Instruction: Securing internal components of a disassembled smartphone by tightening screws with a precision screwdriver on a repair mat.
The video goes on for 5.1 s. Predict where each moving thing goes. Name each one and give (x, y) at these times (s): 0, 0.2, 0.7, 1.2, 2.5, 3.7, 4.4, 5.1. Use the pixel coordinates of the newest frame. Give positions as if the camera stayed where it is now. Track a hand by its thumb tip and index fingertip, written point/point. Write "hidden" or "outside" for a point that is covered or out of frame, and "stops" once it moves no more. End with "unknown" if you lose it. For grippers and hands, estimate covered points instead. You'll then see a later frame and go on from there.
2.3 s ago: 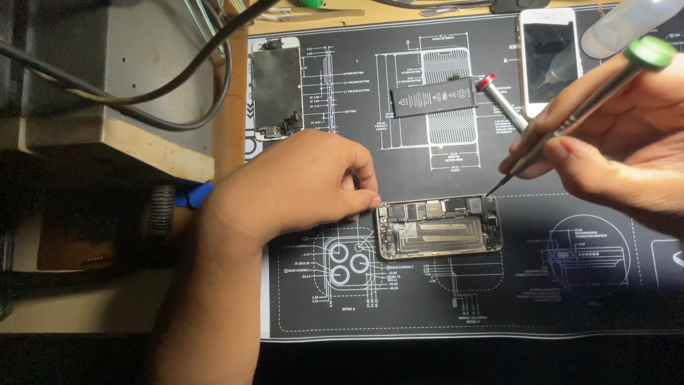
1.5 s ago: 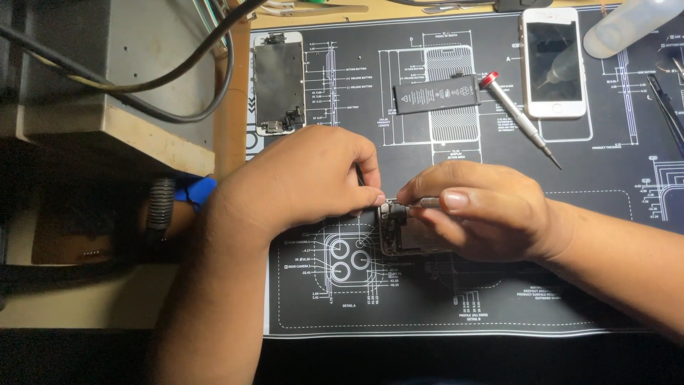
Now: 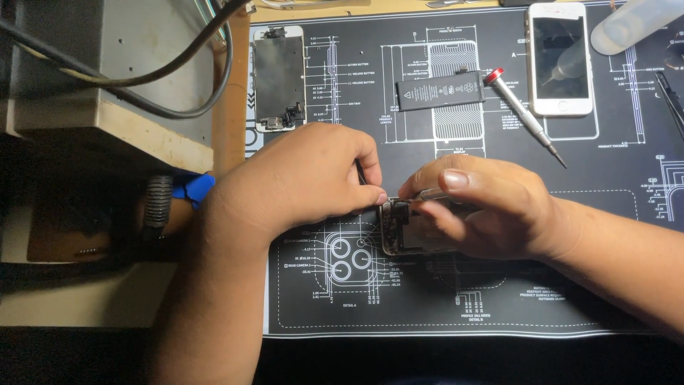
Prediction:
green-capped precision screwdriver: (430, 195) (430, 193) (420, 189) (416, 192) (417, 192) (545, 112) (416, 24) (468, 63)
left hand: (382, 200)/(371, 192) (383, 200)/(370, 192) (382, 199)/(371, 191) (383, 199)/(370, 191) (382, 198)/(371, 188) (376, 195)/(356, 189) (348, 214)/(314, 211) (345, 137)/(345, 135)
right hand: (425, 209)/(448, 176) (424, 209)/(444, 174) (419, 204)/(433, 168) (419, 206)/(424, 175) (428, 197)/(431, 176) (486, 133)/(566, 65) (403, 28)/(402, 21) (459, 76)/(462, 49)

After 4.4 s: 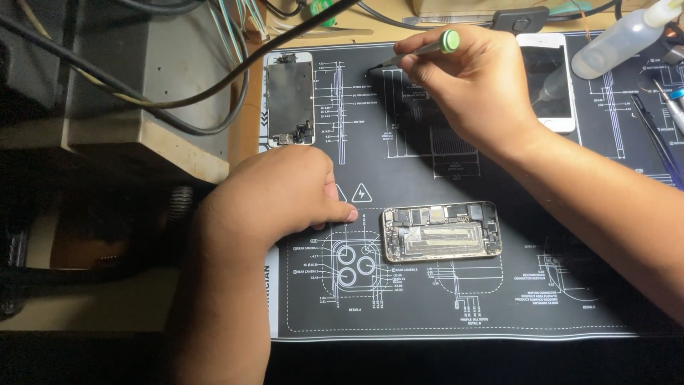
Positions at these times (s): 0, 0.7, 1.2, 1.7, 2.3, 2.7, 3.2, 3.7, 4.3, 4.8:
green-capped precision screwdriver: (415, 53) (461, 88) (502, 140) (500, 137) (504, 131) (508, 130) (504, 134) stops
left hand: (354, 222)/(322, 220) (351, 152)/(351, 150) (398, 200)/(398, 209) (394, 200)/(398, 209) (439, 186)/(439, 182) (441, 191)/(436, 191) (441, 189)/(438, 189) (444, 193)/(436, 188) stops
right hand: (403, 57)/(402, 50) (453, 99)/(455, 76) (501, 145)/(528, 86) (503, 141)/(537, 81) (505, 136)/(542, 82) (508, 136)/(546, 81) (506, 141)/(543, 84) stops

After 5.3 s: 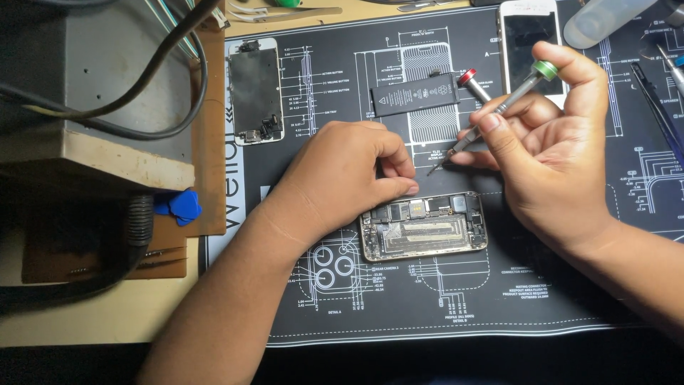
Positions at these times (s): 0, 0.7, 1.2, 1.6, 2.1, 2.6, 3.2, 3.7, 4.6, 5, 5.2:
green-capped precision screwdriver: (491, 119) (489, 115) (488, 115) (504, 128) (499, 188) (510, 195) (547, 173) (561, 129) (558, 132) (554, 135) (552, 138)
open smartphone chassis: (423, 227) (423, 227) (423, 227) (423, 227) (423, 227) (423, 227) (419, 227) (406, 236) stops
left hand: (415, 190)/(406, 186) (414, 192)/(405, 188) (413, 192)/(404, 188) (410, 197)/(401, 198) (401, 203)/(395, 210) (389, 195)/(383, 208) (375, 199)/(371, 212) (425, 197)/(410, 202) (414, 203)/(412, 208) (418, 204)/(410, 202) (415, 203)/(408, 204)
right hand: (480, 120)/(539, 56) (484, 117)/(537, 52) (485, 119)/(536, 52) (498, 134)/(561, 62) (489, 198)/(551, 163) (501, 202)/(558, 170) (544, 174)/(633, 132) (556, 129)/(643, 51) (550, 132)/(639, 54) (546, 136)/(634, 55) (544, 140)/(629, 62)

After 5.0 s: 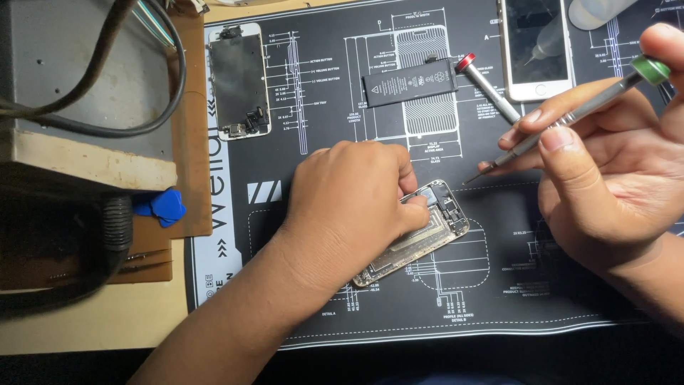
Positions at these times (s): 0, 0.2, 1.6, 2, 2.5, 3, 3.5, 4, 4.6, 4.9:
green-capped precision screwdriver: (560, 124) (558, 128) (562, 138) (519, 188) (492, 197) (483, 213) (479, 213) (479, 219) (467, 225) (463, 220)
left hand: (415, 200)/(406, 197) (412, 199)/(404, 199) (431, 205)/(412, 195) (400, 193)/(410, 202) stops
right hand: (551, 125)/(651, 34) (550, 130)/(646, 42) (552, 144)/(652, 58) (503, 195)/(591, 152) (484, 203)/(540, 170) (464, 222)/(505, 205) (482, 219)/(502, 198) (462, 223)/(508, 209) (459, 236)/(485, 220) (448, 223)/(485, 211)

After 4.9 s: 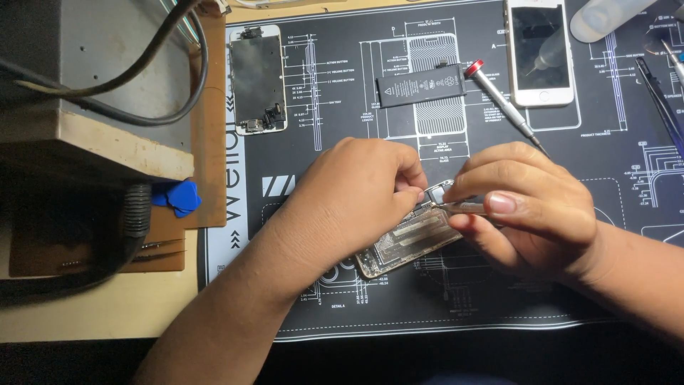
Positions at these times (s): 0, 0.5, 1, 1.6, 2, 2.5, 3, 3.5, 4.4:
green-capped precision screwdriver: (476, 209) (552, 101) (594, 102) (655, 102) stops
red-capped precision screwdriver: (509, 109) (509, 109) (509, 109) (501, 101) (527, 109) (489, 149) (486, 145) (543, 116) (519, 164)
open smartphone chassis: (417, 229) (413, 230) (414, 227) (414, 223) (410, 220) (405, 215) stops
left hand: (413, 188)/(420, 199) (409, 187)/(416, 200) (410, 196)/(402, 199) (403, 256)/(398, 212) (394, 248)/(392, 212) (394, 249)/(389, 211) (397, 246)/(387, 207) (442, 199)/(415, 186) (422, 191)/(416, 186)
right hand: (459, 215)/(496, 201) (552, 115)/(609, 19) (573, 97)/(586, 106) (516, 116)/(534, 130) (499, 132)/(525, 87) (473, 184)/(548, 118) (466, 182)/(539, 115) (503, 142)/(603, 65) (464, 195)/(549, 153)

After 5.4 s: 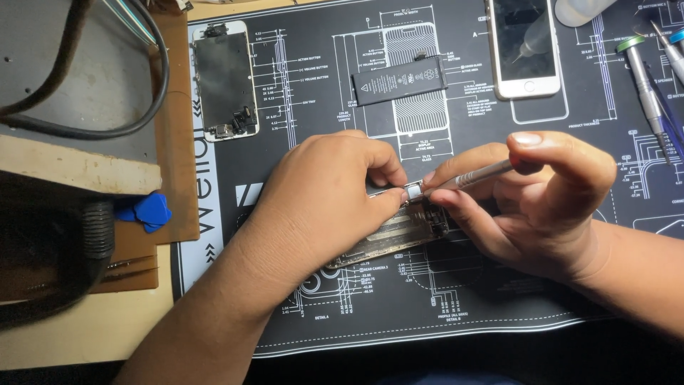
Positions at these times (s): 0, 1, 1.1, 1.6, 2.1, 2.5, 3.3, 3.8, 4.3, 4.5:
red-capped precision screwdriver: (472, 176) (466, 177) (464, 177) (459, 176) (460, 177) (458, 177) (460, 169) (462, 167) (461, 172) (467, 173)
right hand: (441, 196)/(523, 149) (437, 195)/(517, 149) (435, 195)/(511, 149) (427, 197)/(512, 142) (431, 195)/(510, 149) (431, 195)/(506, 145) (432, 191)/(513, 128) (433, 191)/(515, 125) (435, 193)/(510, 141) (436, 193)/(525, 142)

